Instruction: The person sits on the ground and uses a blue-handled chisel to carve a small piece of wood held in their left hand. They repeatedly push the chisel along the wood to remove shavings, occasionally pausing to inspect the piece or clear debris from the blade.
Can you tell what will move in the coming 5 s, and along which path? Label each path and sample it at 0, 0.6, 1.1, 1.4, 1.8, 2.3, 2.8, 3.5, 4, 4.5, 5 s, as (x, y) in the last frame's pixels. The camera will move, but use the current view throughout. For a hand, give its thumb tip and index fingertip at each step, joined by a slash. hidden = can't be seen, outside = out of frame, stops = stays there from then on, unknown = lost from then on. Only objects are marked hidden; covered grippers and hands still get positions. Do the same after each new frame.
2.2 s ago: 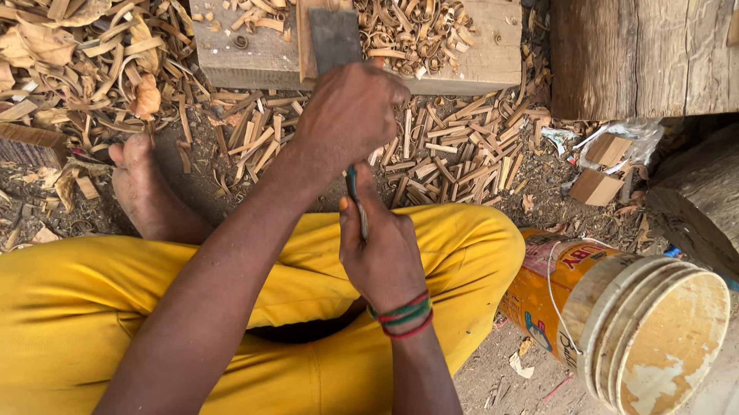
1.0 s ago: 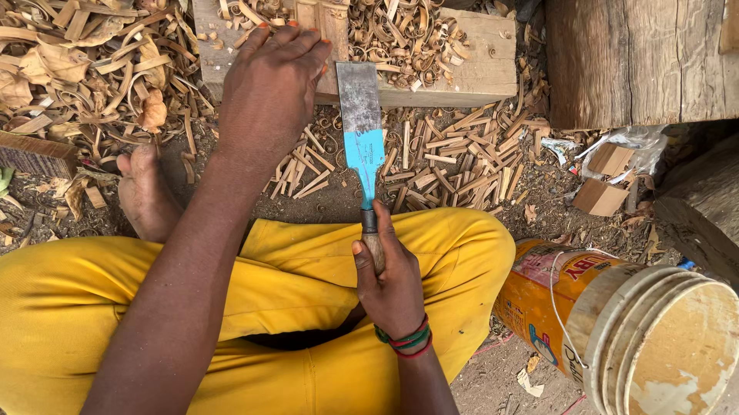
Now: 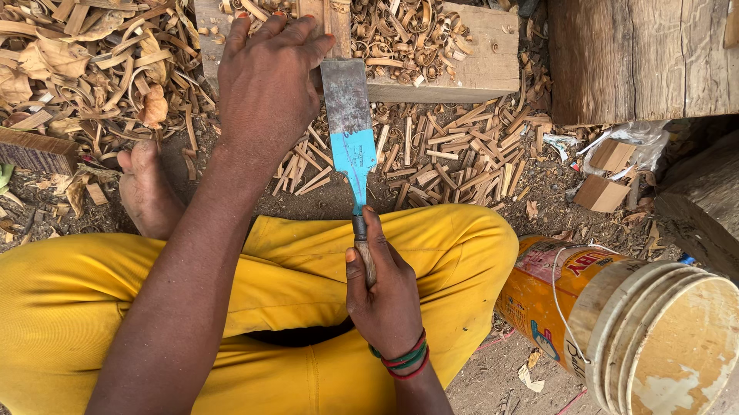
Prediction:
wide chisel with blue-painted blade: (356, 166) (348, 151) (336, 112) (385, 151) (369, 165) (368, 165) (370, 165) (357, 169) (351, 169) (351, 168) (342, 158)
small flat wood piece: (326, 32) (316, 33) (316, 33) (322, 47) (332, 41) (328, 42) (333, 43) (335, 45) (331, 45) (331, 43) (325, 38)
left hand: (303, 68)/(329, 39) (334, 124)/(342, 95) (316, 95)/(334, 61) (321, 83)/(336, 55) (325, 73)/(331, 57) (312, 65)/(327, 51) (321, 78)/(326, 55) (299, 68)/(329, 49) (298, 78)/(327, 50) (299, 74)/(327, 44) (345, 114)/(345, 89)
right hand: (351, 252)/(369, 207) (336, 240)/(357, 187) (316, 206)/(338, 150) (361, 236)/(385, 193) (361, 244)/(378, 206) (362, 250)/(380, 206) (362, 248)/(380, 205) (355, 257)/(371, 213) (351, 257)/(366, 211) (349, 255)/(366, 206) (335, 243)/(355, 191)

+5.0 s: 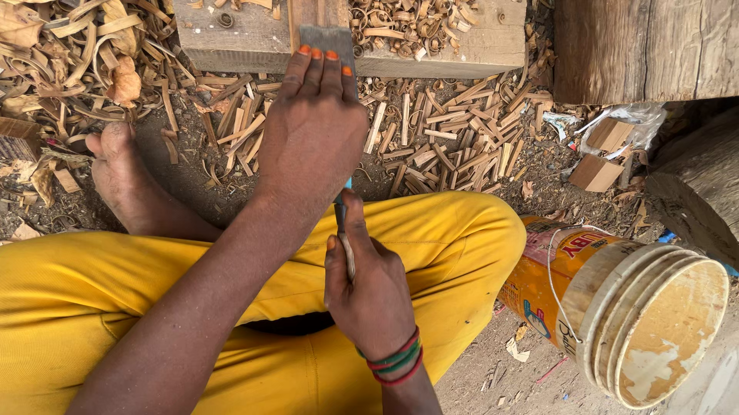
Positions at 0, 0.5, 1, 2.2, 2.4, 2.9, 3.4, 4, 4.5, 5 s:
wide chisel with blue-painted blade: (337, 150) (330, 112) (380, 153) (370, 164) (365, 167) (354, 164) stops
small flat wood piece: (318, 15) (322, 22) (325, 29) (326, 28) (328, 28) stops
left hand: (340, 101)/(339, 73) (322, 68)/(330, 11) (312, 66)/(329, 30) (310, 49)/(320, 34) (300, 59)/(320, 32) (299, 51)/(325, 29) stops
right hand: (331, 241)/(353, 187) (316, 204)/(335, 148) (364, 241)/(386, 198) (361, 252)/(380, 205) (361, 255)/(379, 209) (353, 256)/(371, 206) stops

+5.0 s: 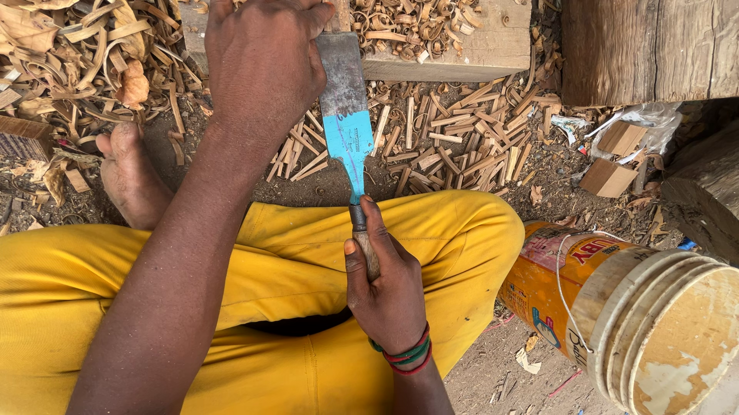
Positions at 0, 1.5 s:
right hand: (351, 244)/(367, 197) (364, 225)/(371, 201)

